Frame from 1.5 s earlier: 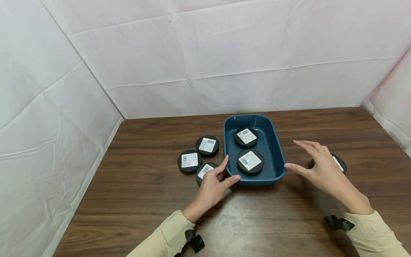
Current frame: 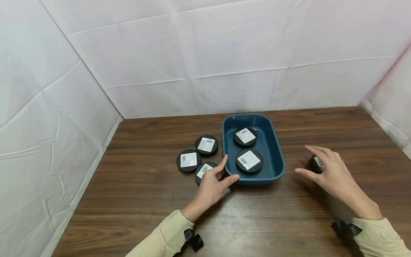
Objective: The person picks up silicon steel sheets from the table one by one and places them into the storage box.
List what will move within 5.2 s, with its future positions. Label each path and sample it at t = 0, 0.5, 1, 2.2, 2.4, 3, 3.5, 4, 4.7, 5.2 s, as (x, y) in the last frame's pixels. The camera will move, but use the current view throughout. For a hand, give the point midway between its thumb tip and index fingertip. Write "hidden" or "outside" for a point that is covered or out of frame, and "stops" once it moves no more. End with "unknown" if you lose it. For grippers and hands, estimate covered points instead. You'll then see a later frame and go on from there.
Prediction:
right hand: (299, 157) (305, 159) (310, 161) (318, 163) (319, 164) (320, 162) (320, 161) stops

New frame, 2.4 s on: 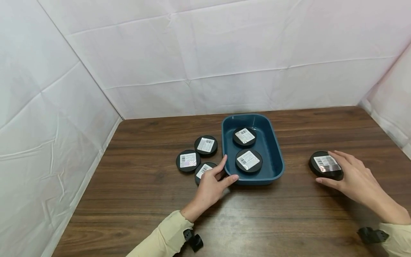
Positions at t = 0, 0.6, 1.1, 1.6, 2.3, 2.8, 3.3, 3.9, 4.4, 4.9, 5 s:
right hand: (318, 163) (319, 162) (319, 161) (318, 161) (315, 160) (317, 160) (318, 159) (317, 157) (319, 155) (317, 157) (316, 157)

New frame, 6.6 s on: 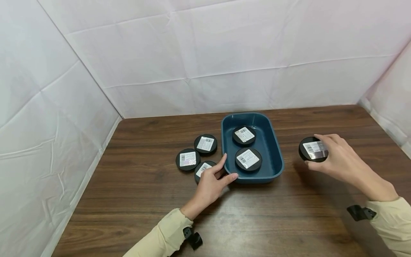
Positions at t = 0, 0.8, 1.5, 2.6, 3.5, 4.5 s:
black round silicon steel sheet with white label: (315, 149) (307, 146) (297, 141) (285, 138) (275, 134) (266, 130)
right hand: (308, 148) (301, 145) (291, 140) (279, 137) (269, 134) (262, 129)

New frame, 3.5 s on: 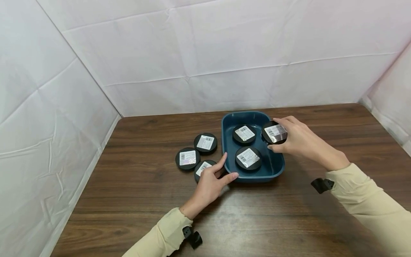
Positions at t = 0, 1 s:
black round silicon steel sheet with white label: (275, 133) (266, 129)
right hand: (270, 132) (263, 128)

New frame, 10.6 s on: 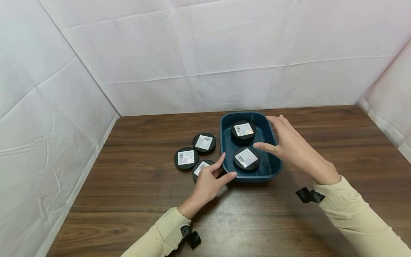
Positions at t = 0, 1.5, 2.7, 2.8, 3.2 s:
right hand: (260, 130) (269, 149) (266, 154) (266, 154) unknown

